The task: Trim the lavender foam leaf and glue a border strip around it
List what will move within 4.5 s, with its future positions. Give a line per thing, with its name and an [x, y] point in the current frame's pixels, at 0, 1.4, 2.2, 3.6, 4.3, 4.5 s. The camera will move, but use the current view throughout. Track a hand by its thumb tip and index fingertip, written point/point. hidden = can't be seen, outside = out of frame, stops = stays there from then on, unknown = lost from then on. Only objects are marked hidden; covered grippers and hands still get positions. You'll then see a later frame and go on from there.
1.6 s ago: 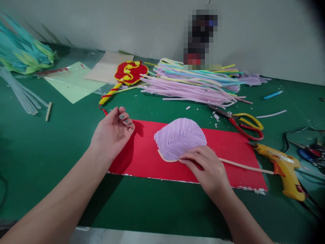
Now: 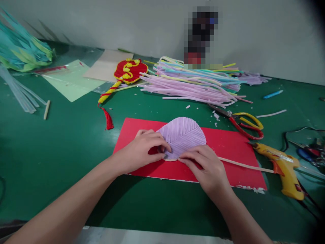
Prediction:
left hand: [166, 156]/[170, 153] [165, 158]/[170, 155] [174, 155]/[169, 153] [168, 150]/[170, 152] [159, 184]/[153, 153] [165, 184]/[162, 155]

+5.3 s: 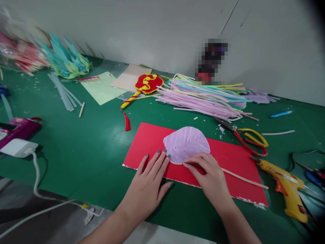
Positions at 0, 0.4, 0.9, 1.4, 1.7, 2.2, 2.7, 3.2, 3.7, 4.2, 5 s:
pale peach pipe cleaner strip: [223, 170] [224, 170] [225, 171] [224, 171] [224, 170] [224, 171] [225, 171] [225, 171] [225, 170] [232, 170] [216, 166]
left hand: [171, 183]/[171, 159] [171, 184]/[174, 160] [171, 183]/[175, 160] [184, 183]/[184, 157] [173, 177]/[172, 153] [171, 175]/[171, 153] [176, 171]/[172, 153] [172, 172]/[172, 155] [169, 161]/[173, 155] [180, 163]/[183, 163] [168, 142]/[166, 131]
right hand: [188, 164]/[186, 164] [188, 164]/[186, 164] [187, 164]/[186, 164] [188, 163]/[186, 163] [187, 164]/[186, 164] [188, 164]/[186, 164] [188, 164]/[185, 164] [188, 163]/[186, 164] [188, 164]/[186, 164] [196, 165]/[192, 164] [218, 168]/[216, 164]

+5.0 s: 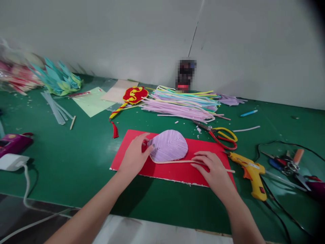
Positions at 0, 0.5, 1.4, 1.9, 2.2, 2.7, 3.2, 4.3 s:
lavender leaf shape: [170, 146] [174, 148] [179, 147] [180, 148] [181, 145] [163, 148] stops
pale peach pipe cleaner strip: [190, 161] [192, 163] [196, 174] stops
yellow hot glue gun: [252, 169] [252, 169] [252, 169] [252, 168] [255, 166] [247, 147] [185, 140] [193, 150]
left hand: [151, 145]/[150, 135] [158, 142]/[154, 130] [167, 136]/[170, 136] [186, 136]/[190, 138] [180, 145]/[184, 147] [196, 152]/[203, 150] [196, 154]/[202, 156] [200, 168]/[207, 174]
right hand: [194, 164]/[193, 161] [199, 164]/[194, 163] [231, 165]/[230, 162] [245, 169]/[256, 175] [254, 172]/[257, 175] [240, 161]/[251, 159] [211, 167]/[214, 154] [221, 185]/[213, 185]

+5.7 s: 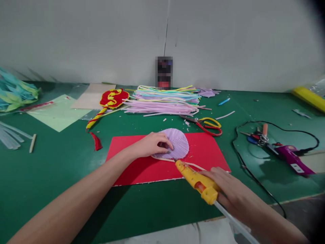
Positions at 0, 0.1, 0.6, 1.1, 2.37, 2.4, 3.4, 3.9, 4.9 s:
yellow hot glue gun: [199, 183] [196, 182] [195, 181] [193, 180] [194, 181] [194, 181] [198, 183] [202, 184] [204, 184]
left hand: [170, 151]/[173, 151] [169, 151]/[173, 151] [169, 152]/[172, 152] [170, 153]/[172, 151] [170, 154]/[172, 152] [170, 154]/[172, 152] [174, 155]/[172, 152] [173, 154]/[172, 152] [177, 156]/[172, 152]
right hand: [213, 187]/[201, 174] [210, 187]/[196, 176] [206, 188]/[196, 174] [204, 186]/[195, 173] [206, 185]/[198, 175] [206, 185]/[199, 176] [209, 185]/[202, 180] [211, 187]/[205, 180] [214, 188]/[208, 182]

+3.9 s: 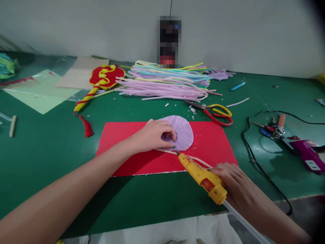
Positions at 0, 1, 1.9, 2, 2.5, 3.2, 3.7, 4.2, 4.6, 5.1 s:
pale peach pipe cleaner strip: [197, 159] [197, 159] [197, 159] [197, 159] [194, 158] [192, 153] [191, 151] [187, 151] stops
yellow hot glue gun: [207, 181] [210, 181] [252, 134] [249, 131] [246, 130] stops
left hand: [175, 145]/[173, 142] [179, 147]/[173, 142] [177, 146]/[173, 142] [178, 146]/[173, 142] [178, 146]/[173, 142] [178, 146]/[173, 142] [177, 147]/[173, 143] [175, 146]/[175, 146] [172, 155]/[175, 148] [169, 151]/[171, 149]
right hand: [217, 184]/[210, 175] [220, 185]/[213, 177] [255, 142]/[255, 128] [252, 137]/[253, 125] [201, 158]/[200, 151] [197, 154]/[195, 155] [196, 152]/[193, 151] [197, 152]/[188, 146] stops

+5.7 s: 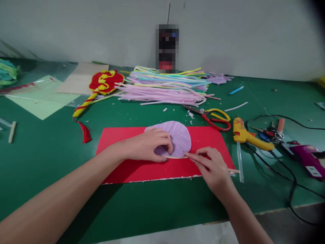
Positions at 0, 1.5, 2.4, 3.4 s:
left hand: [167, 159]/[169, 156] [173, 158]/[175, 156] [174, 157]/[178, 157] [178, 154]/[179, 155]
right hand: [196, 158]/[185, 152] [195, 158]/[185, 152] [195, 158]/[185, 153] [194, 159]/[191, 159]

